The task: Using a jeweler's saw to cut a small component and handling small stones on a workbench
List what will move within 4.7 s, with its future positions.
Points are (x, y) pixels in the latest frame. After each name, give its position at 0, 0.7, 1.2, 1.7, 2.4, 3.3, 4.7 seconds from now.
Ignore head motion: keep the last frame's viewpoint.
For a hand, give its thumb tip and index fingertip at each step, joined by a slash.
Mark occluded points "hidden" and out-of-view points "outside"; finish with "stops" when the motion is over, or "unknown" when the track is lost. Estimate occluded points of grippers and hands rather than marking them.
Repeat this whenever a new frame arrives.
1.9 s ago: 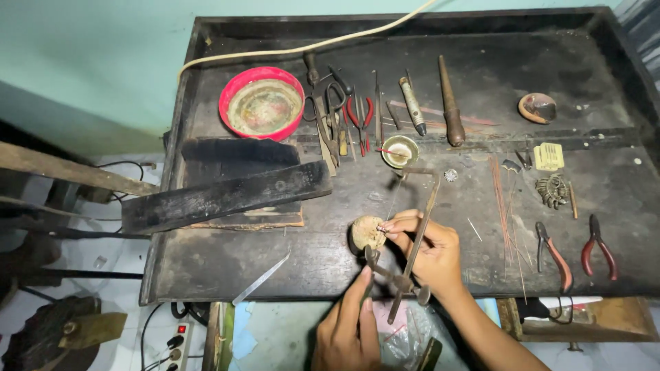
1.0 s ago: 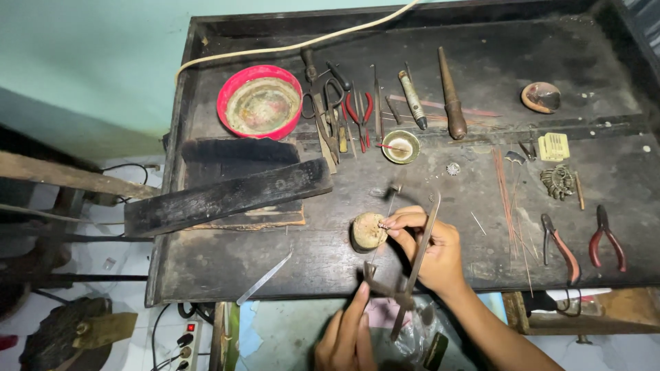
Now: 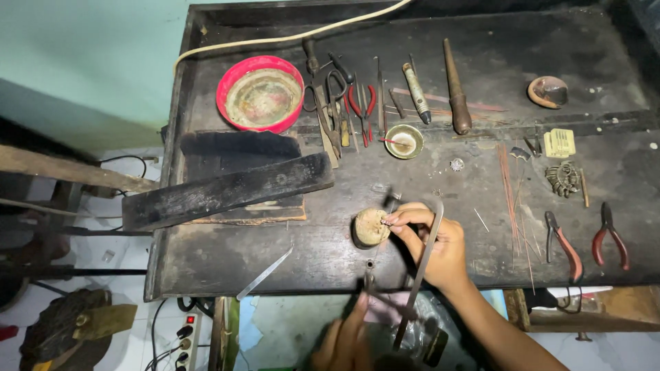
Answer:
jeweler's saw: (406, 272) (413, 250) (411, 258) (407, 269) (410, 258) (397, 267) (396, 274)
left hand: (356, 320)/(367, 296) (367, 304)/(372, 278) (370, 313)/(376, 304) (359, 322)/(367, 302) (364, 313)/(372, 297) (358, 327)/(358, 296) (357, 330)/(357, 298)

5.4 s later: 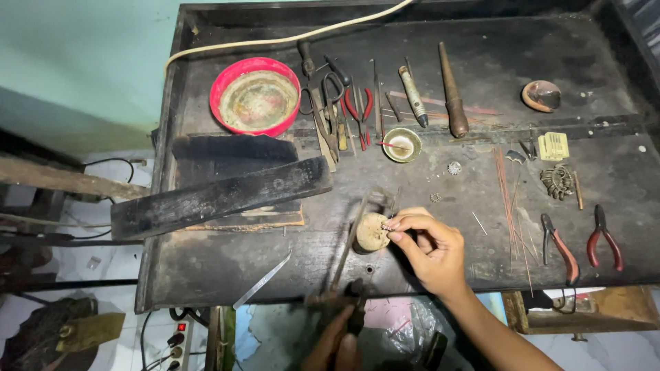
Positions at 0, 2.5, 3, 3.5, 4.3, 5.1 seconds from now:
jeweler's saw: (356, 266) hidden hidden (342, 263) (407, 255) (399, 256)
small metal jewelry component: (387, 226) (439, 260) (435, 255) (426, 236) (391, 223) (386, 225)
right hand: (392, 231)/(396, 230) (433, 272)/(471, 270) (430, 270)/(467, 268) (424, 244)/(436, 244) (398, 226)/(398, 225) (393, 228)/(395, 231)

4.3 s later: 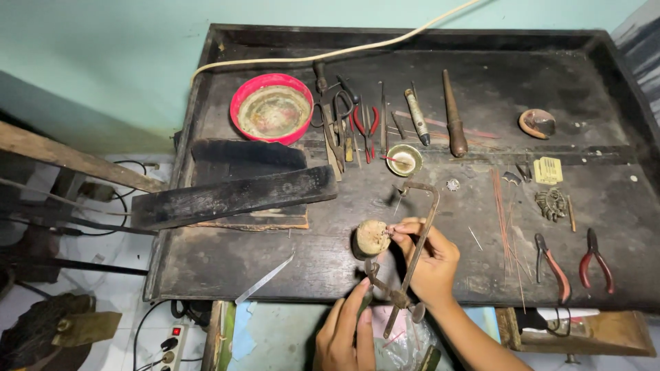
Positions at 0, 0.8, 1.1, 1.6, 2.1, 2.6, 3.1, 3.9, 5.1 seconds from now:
jeweler's saw: (402, 258) (395, 259) (394, 259) (394, 258) (393, 259) (394, 259) (399, 258) (407, 242) (402, 255)

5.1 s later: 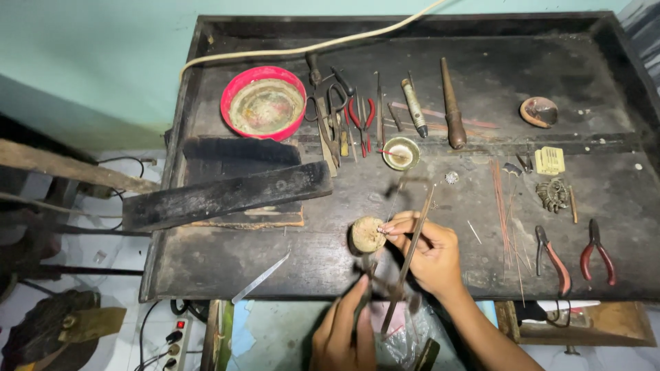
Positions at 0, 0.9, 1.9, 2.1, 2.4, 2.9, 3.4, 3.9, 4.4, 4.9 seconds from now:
jeweler's saw: (397, 255) (393, 272) (395, 283) (404, 261) (405, 262) (393, 271) (352, 267) (352, 246) (344, 265) (347, 254)
left hand: (361, 306)/(365, 278) (353, 320)/(359, 298) (352, 326)/(360, 304) (364, 309)/(366, 301) (361, 311)/(365, 293) (354, 323)/(359, 300) (350, 329)/(351, 304) (349, 317)/(356, 293) (343, 334)/(351, 308) (344, 326)/(352, 301)

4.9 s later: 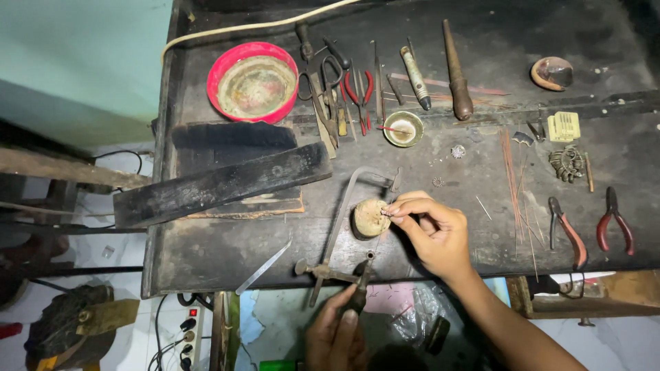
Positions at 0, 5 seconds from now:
jeweler's saw: (351, 239) (338, 247)
small metal jewelry component: (386, 211) (433, 251)
left hand: (351, 313)/(358, 287) (340, 316)/(339, 291)
right hand: (394, 215)/(396, 216) (448, 254)/(441, 252)

